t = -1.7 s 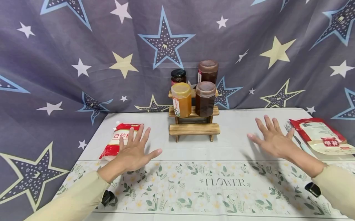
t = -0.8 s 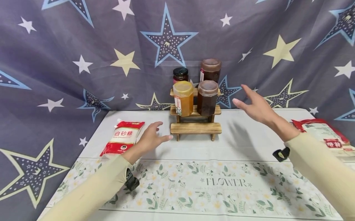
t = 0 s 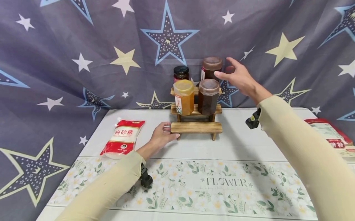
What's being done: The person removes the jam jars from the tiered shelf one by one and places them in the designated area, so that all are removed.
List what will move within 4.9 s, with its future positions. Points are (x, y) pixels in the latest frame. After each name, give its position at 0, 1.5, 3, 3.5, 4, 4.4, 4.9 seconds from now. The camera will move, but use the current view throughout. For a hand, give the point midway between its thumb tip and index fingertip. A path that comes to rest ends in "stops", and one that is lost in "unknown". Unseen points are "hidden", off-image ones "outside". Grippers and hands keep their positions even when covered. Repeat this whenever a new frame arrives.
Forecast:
dark jam jar with translucent lid: (211, 69) (211, 69) (251, 109) (248, 116) (247, 117) (246, 116) (246, 111)
right hand: (217, 65) (207, 66) (247, 101) (244, 109) (243, 111) (247, 110) (251, 81)

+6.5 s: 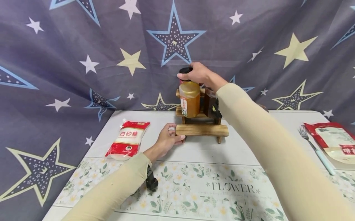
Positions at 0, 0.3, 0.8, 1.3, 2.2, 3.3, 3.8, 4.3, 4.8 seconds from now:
small red-labelled jar with black lid: (185, 77) (184, 77) (185, 77) (191, 69) (226, 58) (289, 86) (284, 104) (279, 113) (277, 118)
right hand: (180, 71) (179, 72) (180, 73) (185, 63) (218, 52) (283, 79) (280, 97) (274, 106) (271, 111)

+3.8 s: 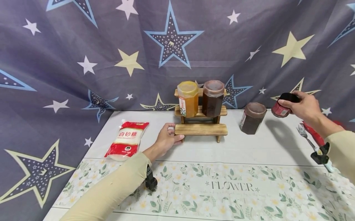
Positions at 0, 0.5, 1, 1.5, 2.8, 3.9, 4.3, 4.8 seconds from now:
small red-labelled jar with black lid: (284, 106) (279, 115) (276, 120) stops
right hand: (279, 98) (273, 107) (270, 112) (269, 112) (249, 86) (208, 90) (207, 90) (210, 90)

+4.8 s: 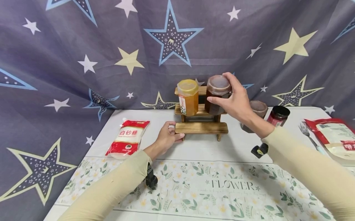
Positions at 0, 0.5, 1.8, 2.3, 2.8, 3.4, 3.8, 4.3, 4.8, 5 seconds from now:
dark jam jar with translucent lid: (217, 95) (235, 106) (258, 127) stops
right hand: (210, 88) (229, 97) (253, 118) (254, 125) (256, 125) (257, 102) (228, 92) (194, 88) (181, 86) (180, 88)

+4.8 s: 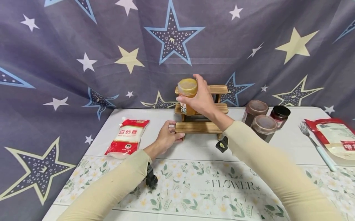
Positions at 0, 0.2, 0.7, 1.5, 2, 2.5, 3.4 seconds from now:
yellow jam jar: (189, 96) (188, 97) (188, 97) (203, 100) (238, 97) (281, 99) (302, 117)
right hand: (182, 86) (181, 87) (181, 87) (196, 89) (233, 86) (279, 87) (300, 104)

